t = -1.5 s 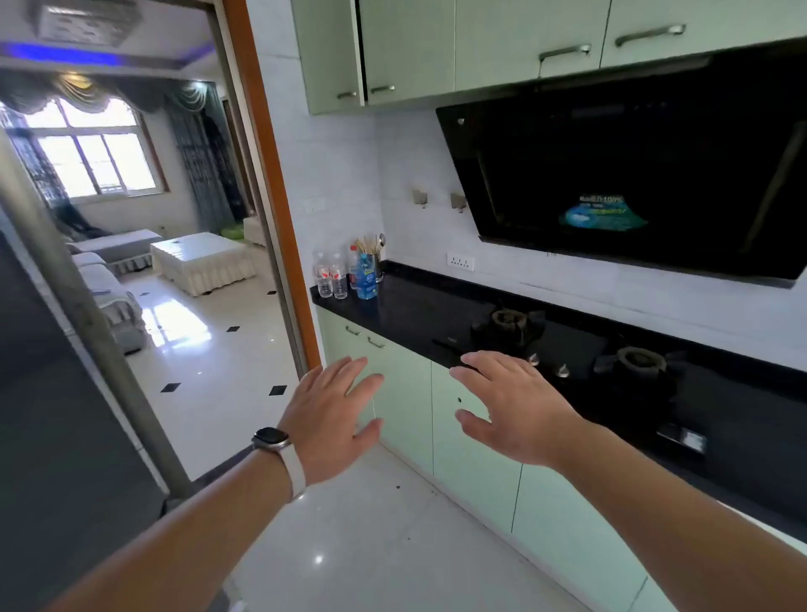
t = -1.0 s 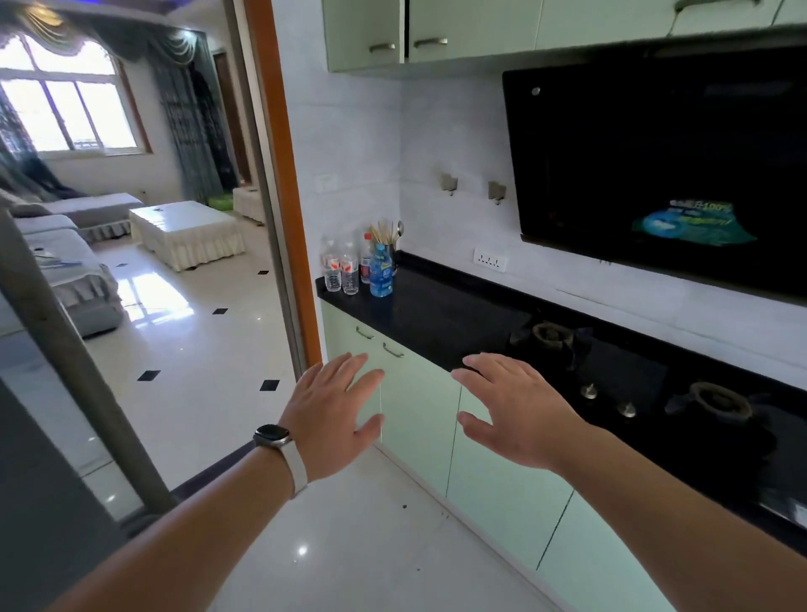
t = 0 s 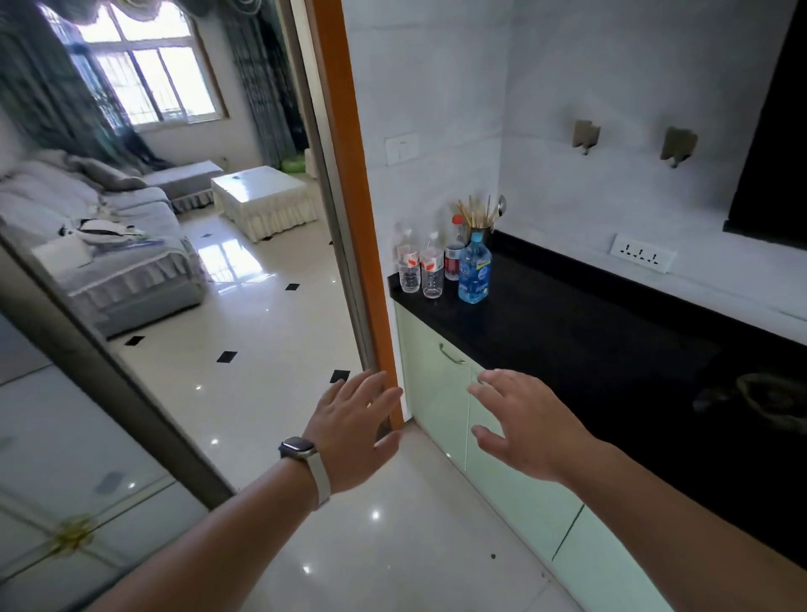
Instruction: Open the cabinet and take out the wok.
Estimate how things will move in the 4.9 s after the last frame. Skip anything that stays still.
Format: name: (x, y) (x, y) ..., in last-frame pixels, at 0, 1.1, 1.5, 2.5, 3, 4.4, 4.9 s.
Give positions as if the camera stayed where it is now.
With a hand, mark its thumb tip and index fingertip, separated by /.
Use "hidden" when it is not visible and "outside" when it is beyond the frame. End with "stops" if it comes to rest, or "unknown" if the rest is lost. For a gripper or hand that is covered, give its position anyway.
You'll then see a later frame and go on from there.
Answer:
light green cabinet door: (432, 379) (432, 379) (432, 379) (428, 365) (417, 360) (379, 360) (370, 357)
left hand: (402, 430)/(401, 388) (399, 338)/(409, 322) (422, 354)/(431, 343) (429, 382)/(438, 363) (434, 380)/(436, 368) (344, 379)/(344, 373) (330, 363)/(330, 364)
right hand: (472, 425)/(468, 381) (440, 351)/(449, 332) (449, 356)/(458, 339) (464, 358)/(469, 341) stops

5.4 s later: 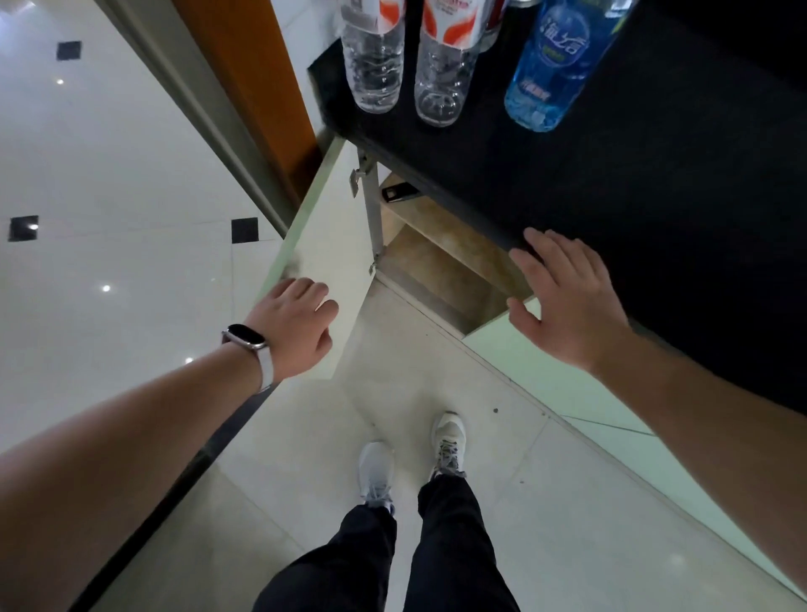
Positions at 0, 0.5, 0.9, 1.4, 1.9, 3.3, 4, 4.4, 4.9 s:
light green cabinet door: (324, 252) (306, 271) stops
black wok with handle: (403, 192) (403, 192) (423, 195) (449, 221) (455, 233) (456, 255) (438, 289) (432, 316) (444, 390)
left hand: (317, 328)/(313, 319) (407, 236)/(392, 205) (414, 199)/(401, 186) (430, 261)/(419, 256) (437, 339)/(424, 333) (490, 336)/(469, 338) (487, 385)/(467, 390) (490, 417)/(473, 421) (510, 500)/(490, 501)
right hand: (514, 300)/(521, 255) (427, 271)/(434, 245) (427, 251)/(439, 227) (435, 241)/(454, 240) (432, 297)/(437, 303) (470, 377)/(474, 376) (470, 435)/(477, 434) (474, 473)/(485, 474) (496, 569)/(508, 573)

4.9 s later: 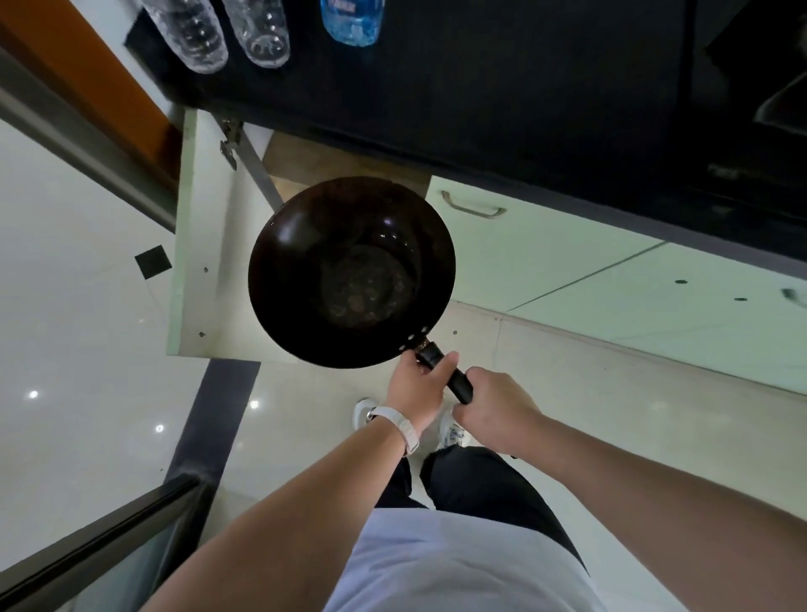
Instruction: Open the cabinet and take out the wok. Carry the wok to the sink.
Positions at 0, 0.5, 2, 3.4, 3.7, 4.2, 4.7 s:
black wok with handle: (352, 271) (386, 303) outside outside outside outside outside
left hand: (452, 353)/(441, 365) (514, 389)/(497, 396) outside outside outside outside outside
right hand: (460, 407)/(468, 404) (533, 448)/(544, 445) outside outside outside outside outside

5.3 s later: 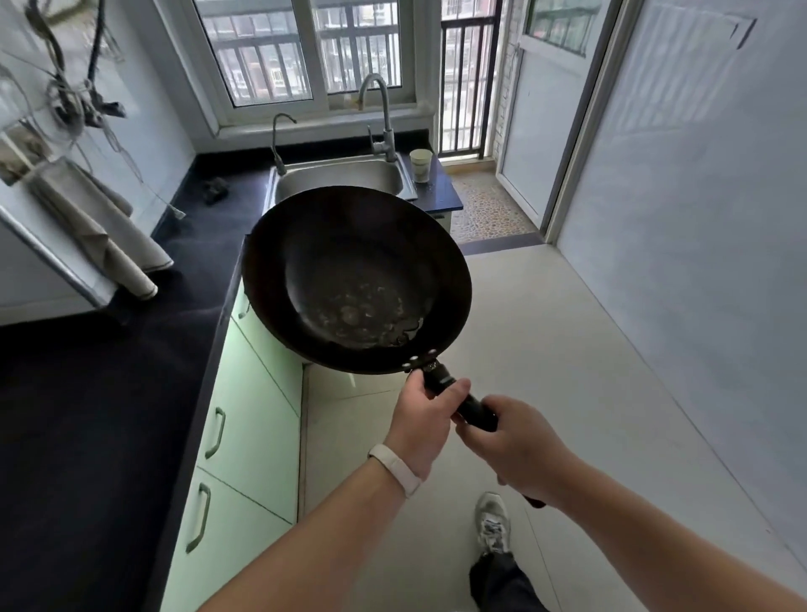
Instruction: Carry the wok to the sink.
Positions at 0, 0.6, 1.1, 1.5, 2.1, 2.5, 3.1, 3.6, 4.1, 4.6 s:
black wok with handle: (357, 279) (392, 173) (343, 153) (295, 133) (306, 140) (331, 113) (334, 120) (326, 143) (329, 159) (337, 164)
left hand: (465, 384)/(454, 386) (470, 240)/(464, 244) (418, 205)/(414, 206) (363, 178)/(362, 183) (368, 176)/(366, 176) (387, 151)/(386, 149) (390, 150)/(388, 152) (377, 159)/(378, 165) (374, 171)/(375, 176) (359, 160)/(359, 164)
right hand: (459, 423)/(475, 437) (470, 258)/(484, 274) (421, 222)/(433, 233) (363, 193)/(377, 202) (367, 182)/(383, 188) (386, 150)/(401, 166) (392, 147)/(407, 163) (380, 164)/(390, 170) (376, 175)/(383, 176) (386, 178)/(394, 183)

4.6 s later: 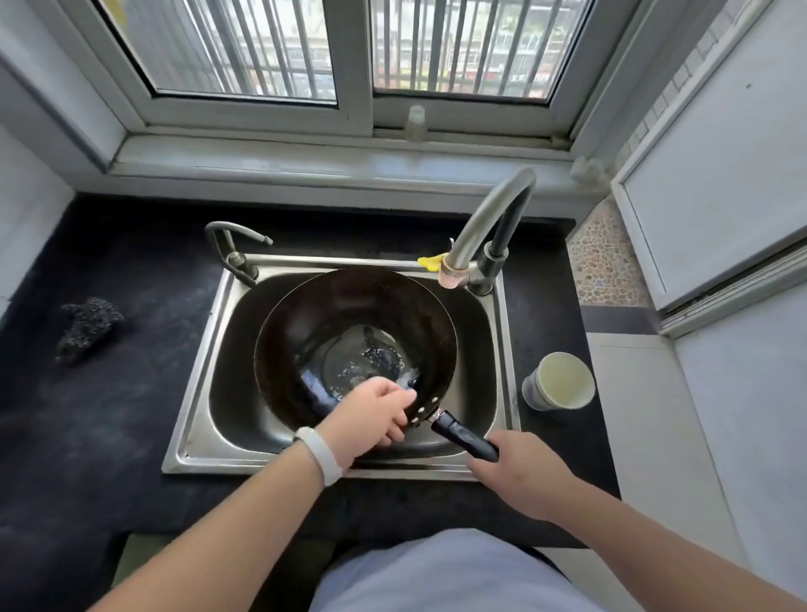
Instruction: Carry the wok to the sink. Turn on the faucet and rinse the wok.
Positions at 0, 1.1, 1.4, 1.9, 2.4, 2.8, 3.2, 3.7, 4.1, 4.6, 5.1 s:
black wok with handle: (356, 352) (384, 370) (388, 371) (393, 367) (384, 370) (371, 370) (363, 363) (348, 359) (330, 364) (344, 374) (349, 383)
metal faucet lever: hidden (460, 261) (460, 262) (456, 267) (464, 280) stops
left hand: (410, 392)/(407, 402) (437, 249)/(448, 249) (438, 237)/(444, 246) (429, 254)/(426, 262) (372, 338)/(383, 335) (460, 473)/(462, 468) (469, 428)/(477, 439) (470, 418)/(468, 422) (461, 421)/(457, 427) (460, 435)/(459, 444) (473, 443)/(472, 449)
right hand: (466, 459)/(482, 468) (489, 458)/(505, 466) (494, 463)/(511, 469) (498, 461)/(518, 470) (493, 466)/(510, 474) (498, 470)/(511, 471) (496, 459)/(512, 467) (494, 453)/(504, 455) (482, 456)/(494, 460) (486, 476)/(492, 480) (501, 484)/(505, 487)

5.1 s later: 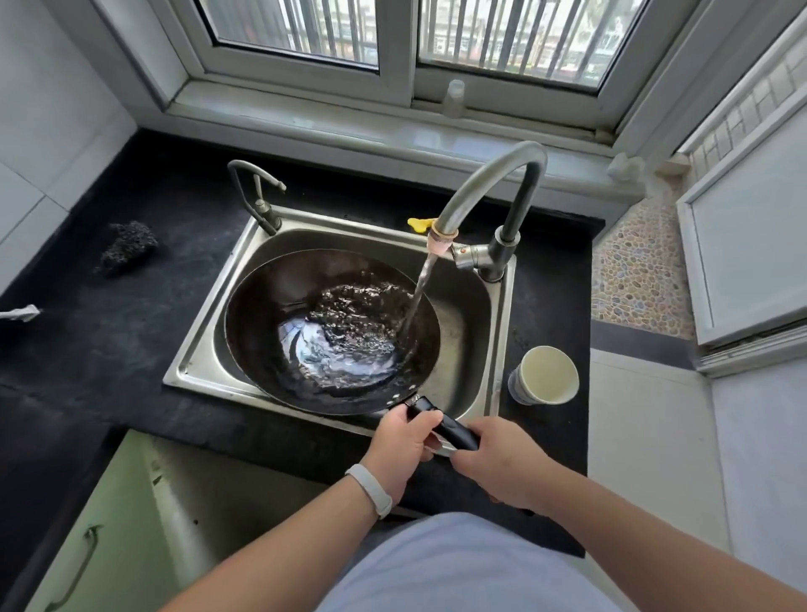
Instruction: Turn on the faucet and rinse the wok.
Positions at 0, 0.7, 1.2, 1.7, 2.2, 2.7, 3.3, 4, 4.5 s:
black wok with handle: (333, 332) (358, 274) (370, 291) (358, 318) (338, 298) (336, 313) (324, 332) (347, 307) (357, 316)
left hand: (439, 414)/(438, 419) (458, 372)/(465, 361) (469, 370)/(475, 366) (454, 389)/(456, 388) (433, 385)/(432, 380) (433, 398)/(428, 395) (420, 408)/(409, 412) (429, 377)/(423, 387) (434, 374)/(424, 378)
right hand: (456, 456)/(459, 460) (472, 408)/(487, 409) (489, 399)/(503, 396) (466, 421)/(482, 424) (446, 419)/(455, 424) (449, 436)/(450, 436) (440, 462)/(439, 456) (437, 429)/(446, 427) (447, 435)/(445, 426)

